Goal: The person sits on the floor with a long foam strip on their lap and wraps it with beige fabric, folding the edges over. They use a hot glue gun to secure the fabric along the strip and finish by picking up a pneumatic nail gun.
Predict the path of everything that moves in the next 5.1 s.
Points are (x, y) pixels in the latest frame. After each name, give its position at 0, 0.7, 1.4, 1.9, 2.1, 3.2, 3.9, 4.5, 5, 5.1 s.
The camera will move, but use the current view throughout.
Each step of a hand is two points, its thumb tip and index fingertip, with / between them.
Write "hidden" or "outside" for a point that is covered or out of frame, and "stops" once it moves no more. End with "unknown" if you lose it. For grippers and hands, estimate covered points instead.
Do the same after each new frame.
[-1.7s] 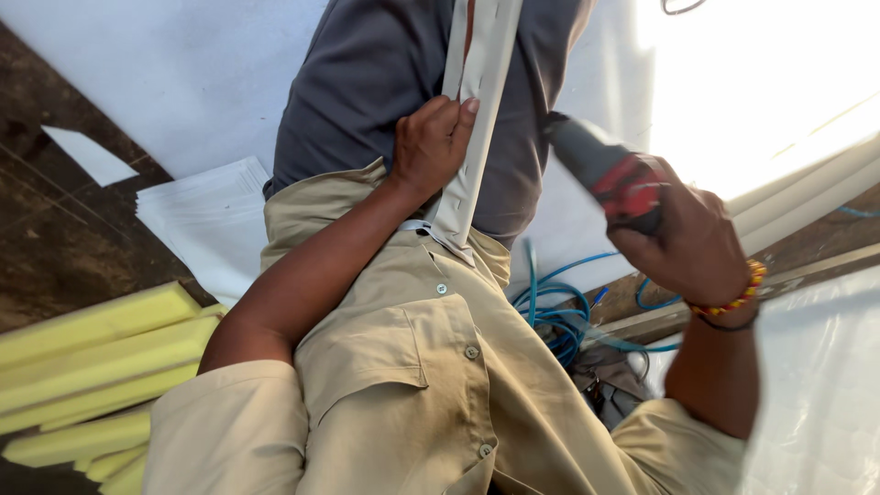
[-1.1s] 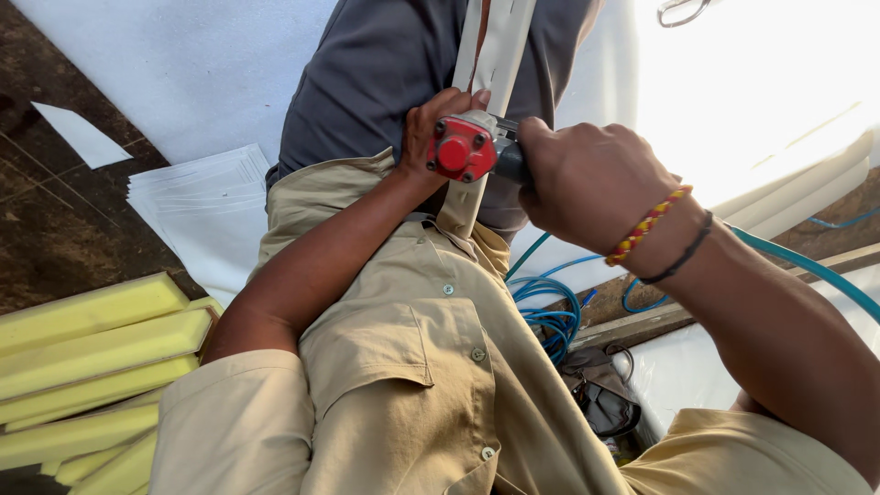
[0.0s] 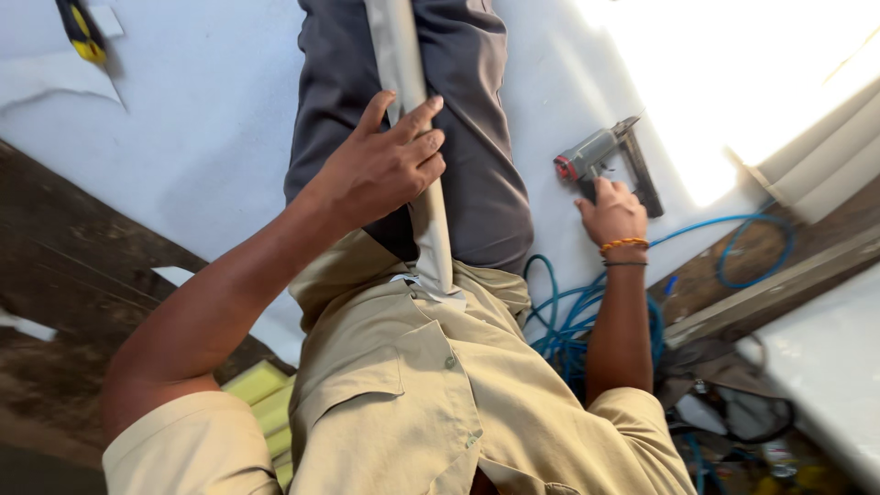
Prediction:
long strip wrapped in beige fabric: (408, 103) (210, 151) (434, 134) outside outside outside outside outside outside outside
left hand: (417, 165)/(432, 160) (220, 45)/outside (429, 190)/(394, 154) (480, 72)/outside (455, 90)/outside outside outside outside outside outside
right hand: (574, 195)/(596, 176) (440, 162)/(442, 130) outside outside outside outside outside outside outside outside

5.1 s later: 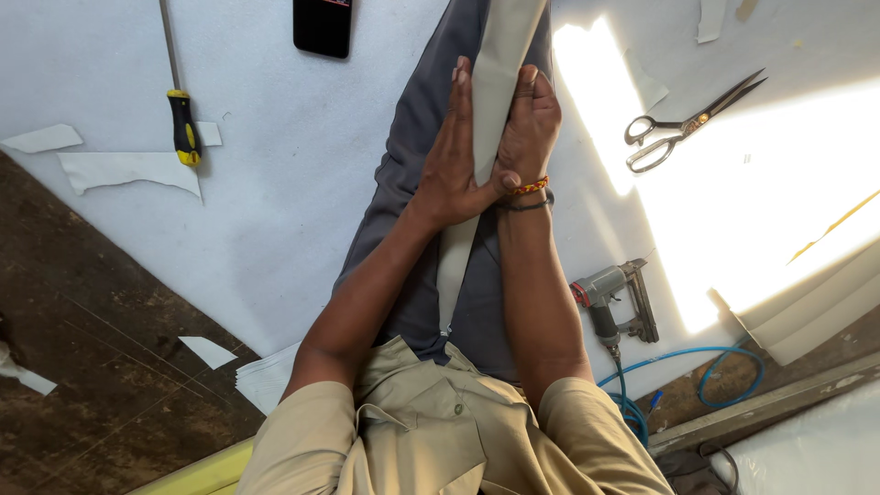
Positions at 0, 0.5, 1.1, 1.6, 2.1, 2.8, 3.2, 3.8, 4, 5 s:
long strip wrapped in beige fabric: (484, 144) (492, 140) (491, 135) (465, 115) (457, 182) (459, 159) (470, 158) (472, 167) (473, 162) (488, 170)
grey and red pneumatic staple gun: (615, 304) (615, 304) (615, 304) (615, 304) (615, 304) (615, 298) (620, 206) (535, 174) (532, 167) (599, 247)
left hand: (522, 180)/(459, 73) (529, 167)/(468, 49) (524, 205)/(479, 98) (493, 92)/(443, 50) (482, 64)/(453, 32) (467, 98)/(457, 68) (473, 116)/(458, 75) (479, 130)/(460, 83) (478, 127)/(463, 83) (501, 191)/(464, 95)
right hand: (532, 62)/(499, 72) (525, 54)/(493, 59) (533, 57)/(500, 62) (494, 32)/(472, 49) (528, 70)/(523, 82) (597, 311)/(621, 300) (621, 236)/(641, 217) (571, 211)/(580, 170) (571, 206)/(581, 162) (581, 267)/(610, 251)

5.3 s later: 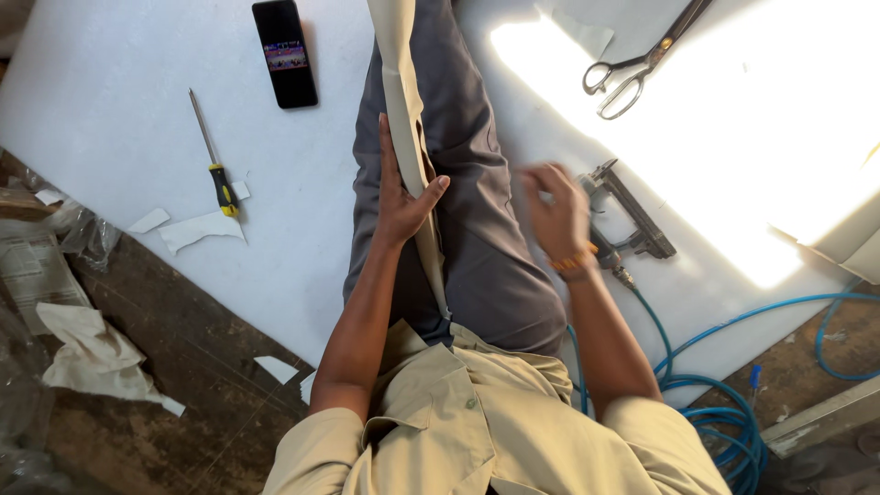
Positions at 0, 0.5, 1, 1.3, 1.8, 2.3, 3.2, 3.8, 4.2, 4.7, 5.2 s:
long strip wrapped in beige fabric: (413, 154) (407, 150) (393, 156) (396, 149) (406, 145) (393, 119) (418, 170) (422, 182) (423, 178) stops
grey and red pneumatic staple gun: (623, 217) (623, 217) (623, 217) (623, 217) (623, 217) (623, 217) (612, 194) (474, 150) (476, 143) (623, 175) (616, 210)
left hand: (450, 173)/(380, 105) (444, 178)/(379, 101) (350, 108)/(368, 55) (360, 117)/(367, 55) (415, 144)/(376, 94) (403, 94)/(382, 83) (408, 114)/(399, 94) (421, 124)/(404, 92) (421, 122)/(404, 92) (454, 191)/(395, 136) (454, 202)/(389, 135)
right hand: (519, 169)/(513, 161) (401, 72)/(403, 94) (391, 87)/(391, 108) (410, 88)/(403, 109) (411, 80)/(401, 103) (379, 73)/(385, 92) (598, 226)/(614, 204) (494, 163)/(480, 129) (500, 154)/(489, 119) (605, 203)/(620, 172) (483, 187)/(477, 179)

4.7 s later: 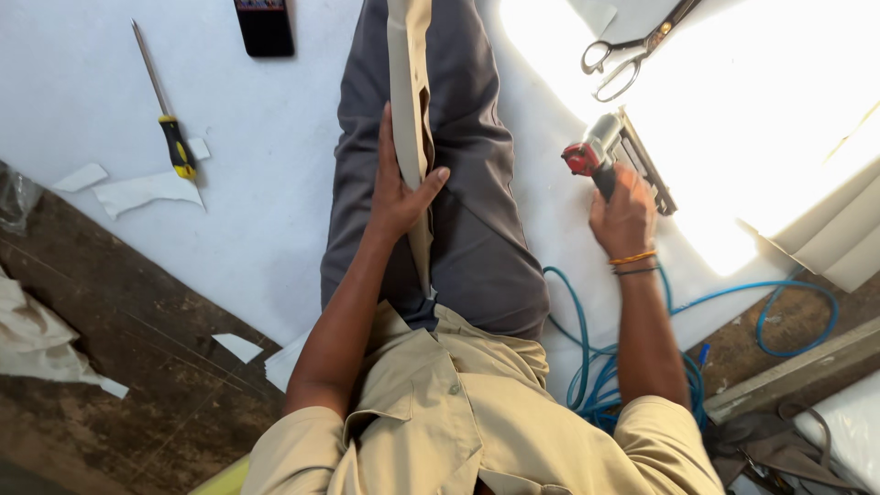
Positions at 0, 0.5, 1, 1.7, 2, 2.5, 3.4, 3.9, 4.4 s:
long strip wrapped in beige fabric: (413, 138) (414, 143) (407, 121) (402, 130) (403, 135) (404, 136) (402, 153) (424, 153) (413, 154)
grey and red pneumatic staple gun: (610, 158) (599, 192) stops
left hand: (448, 163)/(388, 97) (452, 174)/(385, 95) (399, 177)/(379, 92) (357, 141)/(378, 66) (346, 28)/(401, 12) (369, 46)/(428, 42) (430, 52)/(405, 23) (464, 15)/outside (436, 93)/(421, 33)
right hand: (594, 186)/(613, 155) (481, 161)/(474, 152) (417, 114)/(416, 138) (422, 83)/(407, 123) (413, 75)/(396, 113) (408, 57)/(402, 104) (412, 85)/(400, 109) (443, 100)/(444, 126) (430, 136)/(433, 169)

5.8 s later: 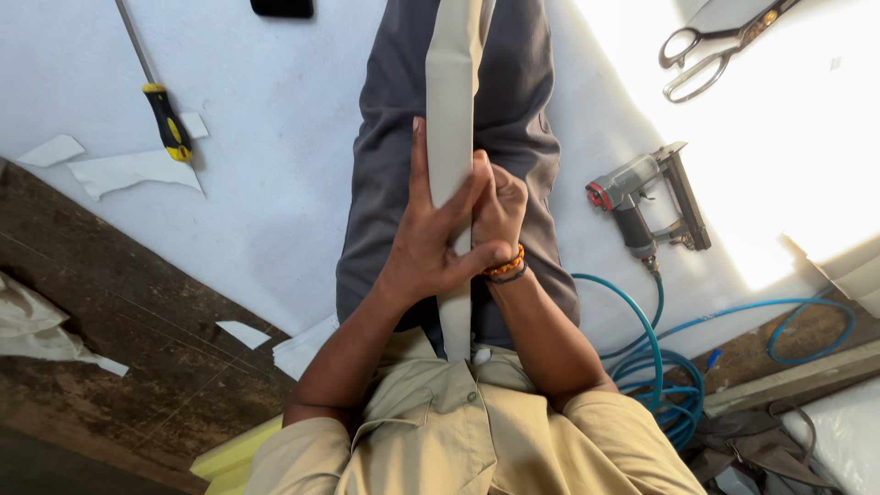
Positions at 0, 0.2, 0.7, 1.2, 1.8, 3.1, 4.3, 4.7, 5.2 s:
long strip wrapped in beige fabric: (451, 158) (449, 156) (486, 145) (514, 151) (512, 146) (436, 154) (584, 191) (529, 207) (491, 215)
grey and red pneumatic staple gun: (646, 199) (646, 199) (646, 199) (646, 199) (688, 195) (692, 201) (681, 243) stops
left hand: (505, 254)/(464, 156) (500, 236)/(414, 132) (489, 177)/(471, 113) (510, 173)/(515, 126) (509, 158)/(506, 102) (418, 120)/(416, 79) (492, 309)/(501, 314) (574, 112)/(559, 59) (477, 129)/(458, 61)
right hand: (484, 158)/(459, 183) (483, 153)/(456, 181) (497, 157)/(489, 187) (645, 208)/(656, 222) (661, 230)/(679, 210) (679, 239)/(712, 211) (788, 132)/(643, 58) (625, 95)/(541, 37) (482, 219)/(471, 77)

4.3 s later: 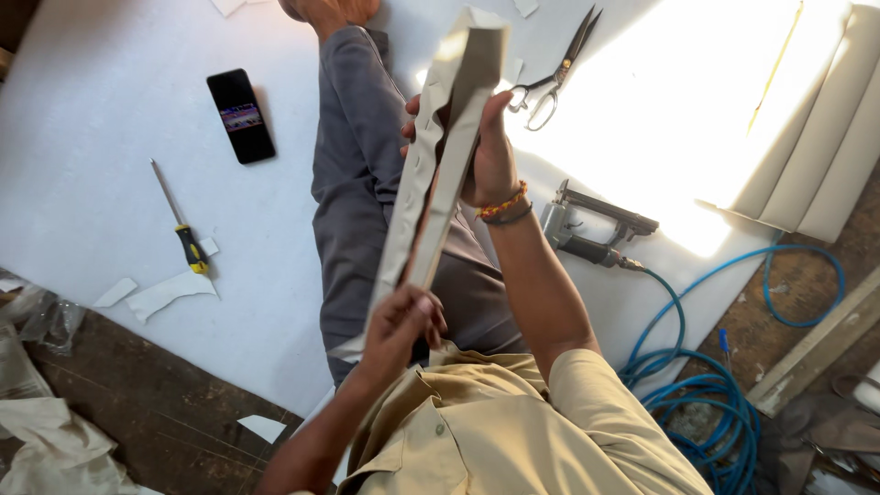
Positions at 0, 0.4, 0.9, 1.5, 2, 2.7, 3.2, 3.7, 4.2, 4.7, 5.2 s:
long strip wrapped in beige fabric: (433, 179) (399, 197) (360, 198) (349, 197) (362, 189) (362, 198) (414, 192) (407, 201) (421, 210) (411, 210) (404, 184)
grey and red pneumatic staple gun: (594, 230) (594, 230) (594, 230) (594, 230) (594, 230) (594, 230) (579, 220) (580, 210) (489, 140) (577, 159) (564, 221)
left hand: (420, 296)/(433, 302) (372, 120)/(358, 101) (312, 137)/(302, 114) (289, 152)/(311, 139) (309, 128)/(327, 121) (309, 134)/(320, 125) (403, 95)/(401, 106) (404, 85)/(397, 105) (425, 79)/(414, 103) (397, 95)/(383, 92) (434, 191)/(403, 205)
right hand: (510, 96)/(422, 93) (426, 115)/(374, 106) (348, 196)/(334, 132) (343, 224)/(352, 134) (355, 216)/(373, 138) (349, 241)/(366, 140) (546, 240)/(572, 223) (578, 237)/(586, 217) (516, 173)/(499, 127) (573, 203)/(593, 167) (540, 249)/(555, 230)

